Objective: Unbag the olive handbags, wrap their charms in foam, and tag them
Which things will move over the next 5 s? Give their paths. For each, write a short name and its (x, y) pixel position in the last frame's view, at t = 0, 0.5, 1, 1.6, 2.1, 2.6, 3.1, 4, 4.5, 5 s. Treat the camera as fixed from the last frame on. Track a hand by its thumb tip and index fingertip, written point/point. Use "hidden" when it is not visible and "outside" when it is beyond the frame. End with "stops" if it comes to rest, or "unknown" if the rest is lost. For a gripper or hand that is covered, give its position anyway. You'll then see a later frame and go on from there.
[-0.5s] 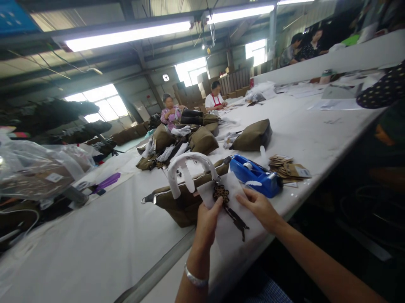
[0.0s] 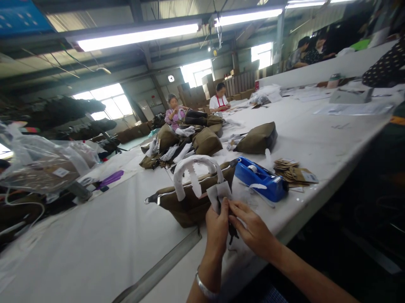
white foam sheet: (221, 205) (221, 216) (220, 211) (220, 208) (220, 205) (220, 207) (224, 219) stops
left hand: (225, 197)/(229, 199) (223, 196)/(223, 195) (217, 201)/(221, 199) (210, 200)/(210, 195) (215, 206)/(216, 194) (212, 210)/(216, 203) (223, 205)/(224, 205) (222, 204)/(221, 203) stops
right hand: (231, 216)/(221, 202) (235, 231)/(230, 227) (220, 197)/(221, 198) (216, 199)/(221, 200) (216, 198)/(221, 202) (218, 195)/(222, 200) (219, 198)/(219, 200) (277, 169)/(275, 170) (281, 188)/(280, 191) (287, 205)/(279, 202)

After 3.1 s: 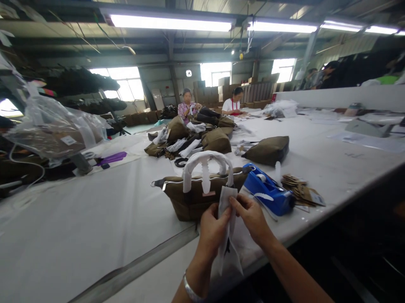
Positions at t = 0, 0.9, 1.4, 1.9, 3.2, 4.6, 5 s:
white foam sheet: (228, 221) (226, 218) (226, 218) (225, 219) (221, 219) (217, 218) (216, 219)
left hand: (231, 206)/(230, 207) (230, 205)/(227, 204) (230, 204)/(227, 202) (228, 206)/(226, 204) (225, 207)/(226, 206) (222, 208)/(223, 206) (222, 207)/(223, 206)
right hand: (228, 198)/(226, 201) (292, 182)/(288, 184) (290, 202)/(287, 206) (297, 220)/(289, 216) (224, 193)/(233, 203) (219, 192)/(228, 192) (221, 191)/(228, 191)

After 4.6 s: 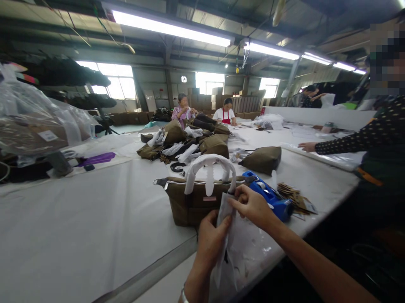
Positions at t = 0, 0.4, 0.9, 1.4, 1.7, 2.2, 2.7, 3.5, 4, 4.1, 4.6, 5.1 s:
white foam sheet: (226, 227) (225, 228) (226, 229) (225, 230) (225, 233) (226, 231) (230, 230) (226, 227) (228, 236) (229, 237) (224, 238) (224, 238)
left hand: (231, 216)/(230, 214) (231, 216)/(230, 215) (233, 216)/(232, 216) (233, 217)/(232, 217) (235, 218)/(237, 216) (241, 221)/(237, 216) (241, 215)/(237, 211) (238, 213)/(233, 212) (235, 231)/(234, 227) (236, 240)/(235, 236) (232, 245)/(228, 240) (230, 246)/(227, 241)
right hand: (228, 200)/(235, 199) (230, 198)/(236, 199) (238, 199)/(240, 198) (239, 197)/(238, 194) (240, 198)/(239, 196) (241, 202)/(238, 201) (236, 203)/(235, 197) (237, 272)/(230, 251) (241, 258)/(239, 270) (240, 259)/(239, 274) (279, 193)/(280, 196) unknown

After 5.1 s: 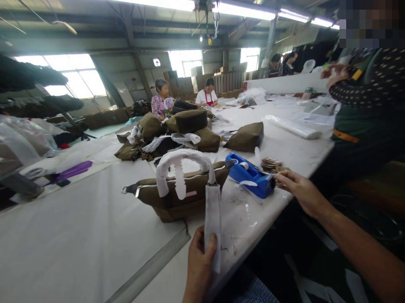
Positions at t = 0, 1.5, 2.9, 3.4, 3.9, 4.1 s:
white foam sheet: (213, 224) (217, 222) (206, 222) (207, 217) stops
left hand: (215, 234)/(214, 228) (216, 241)/(211, 230) (206, 242)/(199, 226) unknown

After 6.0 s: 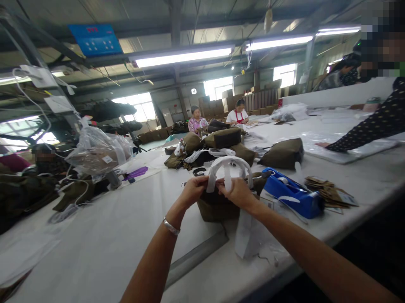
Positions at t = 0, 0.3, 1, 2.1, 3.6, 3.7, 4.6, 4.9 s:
brown paper hang tag: hidden hidden (234, 213) (230, 206) (221, 205) stops
left hand: (211, 186)/(217, 182) (209, 186)/(215, 184) (205, 185)/(205, 187) (222, 191)/(223, 190) (216, 196)/(217, 186) (216, 197)/(217, 186) (218, 196)/(217, 189) (218, 196)/(219, 191)
right hand: (218, 185)/(217, 189) (215, 186)/(213, 193) (229, 201)/(227, 197) (227, 193)/(227, 192) (222, 193)/(221, 187) (223, 194)/(221, 188) (224, 193)/(217, 189) (225, 193)/(217, 191)

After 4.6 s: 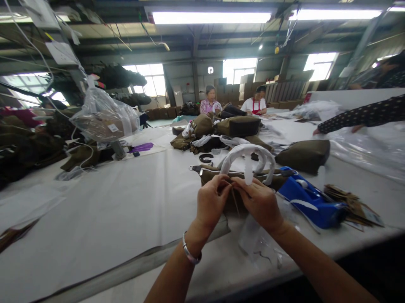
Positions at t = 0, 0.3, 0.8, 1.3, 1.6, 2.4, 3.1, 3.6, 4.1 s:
olive handbag with white-wrapped handles: (239, 190) (239, 190) (239, 190) (239, 190) (239, 190) (241, 210) (242, 210) (243, 197) (269, 151)
white foam sheet: (252, 232) (252, 232) (252, 232) (252, 232) (252, 232) (252, 232) (252, 232) (252, 232) (286, 141)
brown paper hang tag: (235, 199) (236, 200) (229, 202) (234, 201) (232, 195) (219, 190) (219, 190) (219, 190) (245, 147)
left hand: (230, 187)/(231, 180) (231, 188)/(233, 182) (231, 188)/(231, 183) (229, 188)/(228, 182) (212, 183)/(211, 178) (206, 191)/(204, 178) (248, 222)/(248, 200) unknown
right hand: (239, 186)/(231, 180) (240, 186)/(231, 182) (240, 186)/(233, 185) (240, 187)/(237, 184) (253, 188)/(250, 184) (265, 197)/(261, 179) (263, 213)/(261, 194) (283, 204)/(276, 191) (311, 148)/(304, 140)

